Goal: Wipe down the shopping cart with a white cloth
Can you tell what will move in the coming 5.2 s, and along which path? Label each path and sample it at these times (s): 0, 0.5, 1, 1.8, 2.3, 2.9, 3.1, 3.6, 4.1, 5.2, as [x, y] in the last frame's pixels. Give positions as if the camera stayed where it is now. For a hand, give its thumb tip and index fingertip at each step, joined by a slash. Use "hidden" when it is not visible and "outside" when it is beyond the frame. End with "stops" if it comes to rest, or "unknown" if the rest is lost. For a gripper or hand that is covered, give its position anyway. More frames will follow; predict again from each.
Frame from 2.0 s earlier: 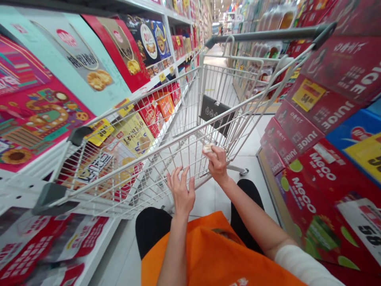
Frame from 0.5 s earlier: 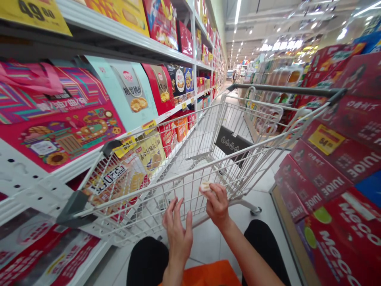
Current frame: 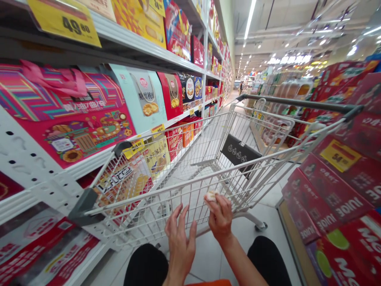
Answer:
small white cloth: [210, 196] [207, 198] [206, 200] [198, 198] [194, 203] [184, 213] [187, 199] [189, 200] [184, 210] [162, 228]
left hand: [191, 223]/[188, 207] [187, 223]/[186, 209] [186, 221]/[186, 208] [179, 225]/[173, 210] [172, 225]/[153, 210] [171, 230]/[154, 212] [172, 231]/[154, 213] [171, 237]/[157, 216] [173, 240]/[160, 218] [143, 245]/[142, 227]
right hand: [215, 205]/[207, 198] [214, 205]/[205, 198] [213, 207]/[203, 201] [205, 209]/[194, 204] [201, 210]/[190, 207] [193, 217]/[181, 215] [195, 210]/[183, 207] [196, 213]/[184, 211] [193, 218]/[180, 217] [172, 233]/[159, 234]

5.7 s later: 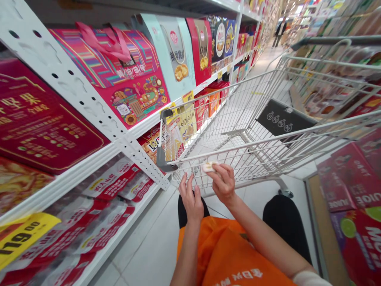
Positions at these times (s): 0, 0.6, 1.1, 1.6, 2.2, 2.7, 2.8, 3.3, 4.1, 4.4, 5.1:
small white cloth: [208, 167] [200, 169] [191, 179] [188, 182] [171, 181] [171, 184] [172, 186] [187, 184] [216, 176] [223, 173] [225, 173]
left hand: [195, 188]/[194, 176] [184, 185]/[178, 174] [173, 189]/[173, 177] [166, 191]/[171, 178] [165, 194]/[169, 181] unknown
right hand: [216, 176]/[206, 175] [205, 177]/[198, 176] [197, 182]/[188, 184] [193, 183]/[185, 185] [177, 192]/[171, 191] [170, 196]/[169, 192] [170, 196]/[170, 191] [194, 189]/[190, 191] [223, 181]/[217, 182] [229, 179]/[221, 178] [233, 177]/[225, 178]

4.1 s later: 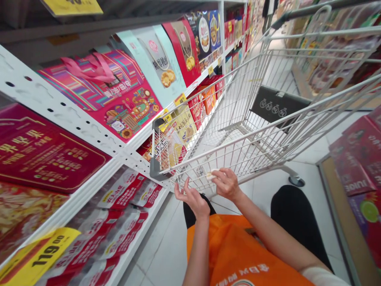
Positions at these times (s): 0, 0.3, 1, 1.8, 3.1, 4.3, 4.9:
small white cloth: [210, 176] [216, 172] [218, 171] [225, 166] [232, 162] [281, 141] [288, 137]
left hand: [192, 190]/[190, 179] [197, 188]/[189, 179] [196, 184]/[194, 173] [208, 181]/[199, 173] [224, 176]/[220, 163] [235, 164]/[232, 155] [256, 160]/[251, 148]
right hand: [217, 179]/[212, 181] [224, 177]/[215, 177] [227, 175]/[219, 177] [234, 171]/[225, 172] [239, 167]/[231, 168] [280, 148]/[273, 146] [287, 145]/[281, 142]

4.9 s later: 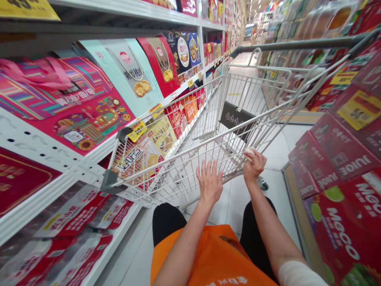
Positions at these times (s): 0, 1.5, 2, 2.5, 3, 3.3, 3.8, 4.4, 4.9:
small white cloth: [248, 152] [266, 142] [256, 147] [253, 144] [251, 143] [249, 143] [254, 138] [252, 137] [247, 144]
metal wire shopping cart: [205, 140] [203, 140] [203, 137] [204, 135] [206, 132] stops
left hand: [221, 175]/[216, 162] [224, 175]/[215, 161] [224, 174]/[215, 161] [224, 171]/[214, 159] [224, 167]/[215, 156] stops
right hand: [248, 159]/[243, 156] [264, 144]/[263, 143] [258, 154]/[254, 150] [256, 152]/[251, 148] [251, 149]/[246, 146] [251, 148]/[245, 147] [256, 144]/[250, 143] [253, 145]/[248, 142] [248, 151]/[244, 148]

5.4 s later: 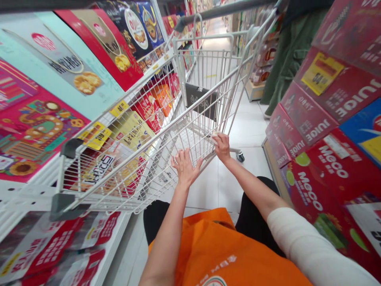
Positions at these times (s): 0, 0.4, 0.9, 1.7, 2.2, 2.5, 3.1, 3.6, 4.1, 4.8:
small white cloth: [215, 136] [212, 133] [205, 141] [194, 146] [190, 150] [188, 159] [177, 161] [174, 167] [169, 175] [164, 178]
metal wire shopping cart: [175, 126] [174, 127] [175, 129] [170, 131] [168, 131] [168, 134] [163, 136] [162, 138] [161, 140] [159, 140]
left hand: [200, 157]/[189, 148] [200, 158]/[189, 149] [199, 168]/[192, 157] [183, 179]/[172, 174] [182, 183]/[171, 176] [182, 185]/[170, 177] [172, 187]/[164, 180] [167, 190]/[157, 185] [164, 194]/[153, 189] [158, 198]/[147, 195]
right hand: [218, 142]/[212, 138] [215, 143]/[209, 139] [208, 150]/[202, 145] [200, 156]/[192, 152] [196, 160]/[187, 157] [194, 165]/[185, 164] [185, 169]/[175, 168] [182, 173]/[172, 172] [176, 179]/[167, 179] [172, 184]/[161, 184]

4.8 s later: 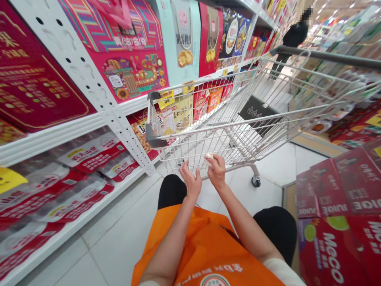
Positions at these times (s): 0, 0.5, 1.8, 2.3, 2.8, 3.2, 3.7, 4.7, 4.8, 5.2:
small white cloth: [209, 156] [203, 156] [195, 158] [188, 160] [183, 164] [180, 163] [178, 168] [170, 173] [169, 168] [167, 171]
metal wire shopping cart: [225, 126] [224, 124] [221, 120] [219, 121] [218, 120] [216, 120] [217, 121] [214, 122] stops
left hand: [197, 169]/[189, 161] [195, 169]/[188, 162] [185, 170]/[178, 163] [182, 170]/[176, 164] [179, 172]/[175, 165] [176, 172]/[170, 166] [170, 173]/[168, 167] [163, 177]/[168, 169] [162, 178]/[167, 169] [159, 178]/[164, 169]
right hand: [212, 165]/[205, 160] [207, 166]/[200, 160] [200, 167]/[192, 162] [192, 167]/[184, 165] [187, 170]/[180, 167] [184, 170]/[178, 167] [183, 172]/[175, 170] [175, 176]/[168, 175] stops

